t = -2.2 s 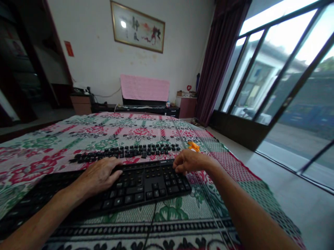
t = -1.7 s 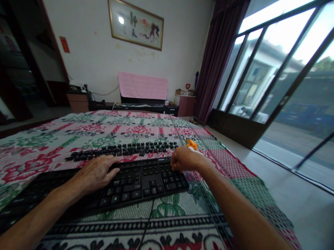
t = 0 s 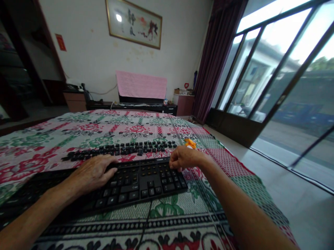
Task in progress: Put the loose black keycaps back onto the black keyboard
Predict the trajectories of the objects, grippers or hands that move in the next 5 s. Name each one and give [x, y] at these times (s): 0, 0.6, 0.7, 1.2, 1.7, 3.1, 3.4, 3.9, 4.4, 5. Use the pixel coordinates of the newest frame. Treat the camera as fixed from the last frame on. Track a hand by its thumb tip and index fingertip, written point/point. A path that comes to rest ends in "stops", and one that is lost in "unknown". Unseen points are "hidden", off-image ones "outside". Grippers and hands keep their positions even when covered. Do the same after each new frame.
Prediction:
right hand: [173, 167]/[174, 169] [174, 169]/[175, 170] [173, 168]/[175, 170] [174, 171]/[176, 172] [177, 169]/[173, 169] [174, 159]/[166, 154] [170, 159]/[162, 153] [169, 161]/[165, 157] [170, 159]/[164, 154] [171, 160]/[166, 156]

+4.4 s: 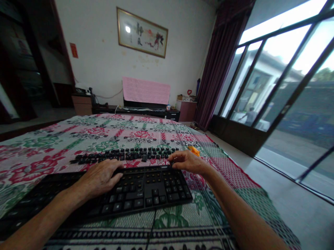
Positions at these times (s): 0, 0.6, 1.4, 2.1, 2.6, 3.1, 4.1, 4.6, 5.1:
black keycap: [172, 162] [173, 165] [175, 172] [176, 174] [177, 175] [176, 174] [175, 175] hidden hidden
right hand: [174, 167]/[169, 161] [176, 167]/[171, 163] [181, 173]/[176, 173] [184, 173]/[177, 175] [184, 178]/[178, 176] [182, 177]/[177, 176] [179, 174]/[178, 177] stops

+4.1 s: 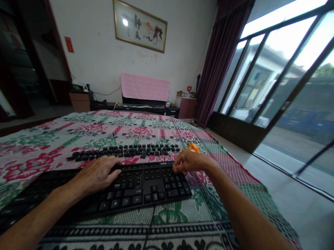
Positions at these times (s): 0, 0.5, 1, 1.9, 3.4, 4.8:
black keycap: hidden hidden hidden [171, 154] [170, 174] [170, 174]
right hand: [178, 170]/[177, 174] [177, 172]/[177, 173] [177, 172]/[177, 174] [174, 157]/[173, 158] [174, 176]/[172, 174] [173, 175]/[171, 174]

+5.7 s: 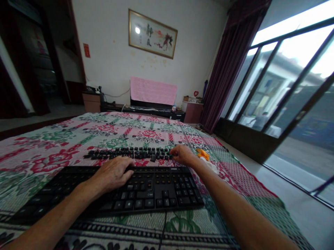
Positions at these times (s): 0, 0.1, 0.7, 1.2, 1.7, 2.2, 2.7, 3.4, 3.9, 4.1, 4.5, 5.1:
black keycap: [171, 156] [171, 156] [176, 172] [176, 179] [177, 180] hidden hidden hidden hidden hidden hidden hidden
black keycap: hidden hidden hidden hidden hidden hidden hidden [167, 157] [167, 158] [170, 162] [170, 178] [169, 179]
right hand: [175, 158]/[171, 156] [175, 159]/[171, 156] [182, 176]/[177, 173] [181, 185]/[177, 180] [181, 185]/[179, 180] [181, 183]/[180, 180] [177, 180]/[178, 181] [169, 158]/[167, 156] [170, 158]/[169, 157] [174, 164]/[172, 166] [175, 179]/[170, 180] [175, 180]/[170, 181]

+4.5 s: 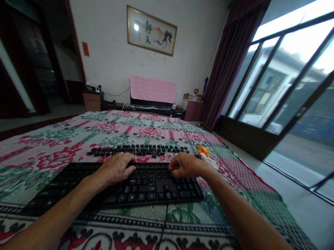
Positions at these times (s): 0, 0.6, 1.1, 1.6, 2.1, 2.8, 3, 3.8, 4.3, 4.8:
black keycap: hidden hidden hidden hidden hidden [164, 154] [164, 154] [168, 158] [168, 161] [167, 162]
right hand: [176, 174]/[171, 174] [175, 175]/[171, 175] [173, 176]/[170, 175] [174, 174]/[170, 176] [168, 151]/[165, 152] [165, 154]/[163, 154] [165, 154]/[163, 155] [174, 160]/[166, 158] [172, 164]/[165, 160] [170, 165]/[166, 163]

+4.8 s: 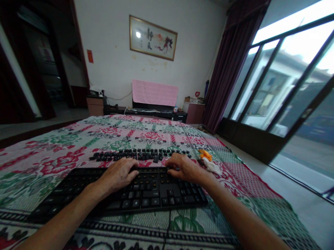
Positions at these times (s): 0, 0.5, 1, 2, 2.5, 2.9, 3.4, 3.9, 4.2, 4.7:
black keycap: [169, 168] [169, 167] [168, 166] [168, 163] [169, 162] [169, 162] [169, 163] [170, 167] [168, 177] [168, 179]
right hand: [172, 171]/[168, 169] [172, 170]/[171, 170] [172, 168]/[168, 167] [171, 167]/[166, 161] [172, 165]/[167, 158] [173, 166]/[169, 161] [173, 166]/[168, 162] [175, 169]/[170, 168] [173, 179]/[168, 177] [171, 182]/[168, 180]

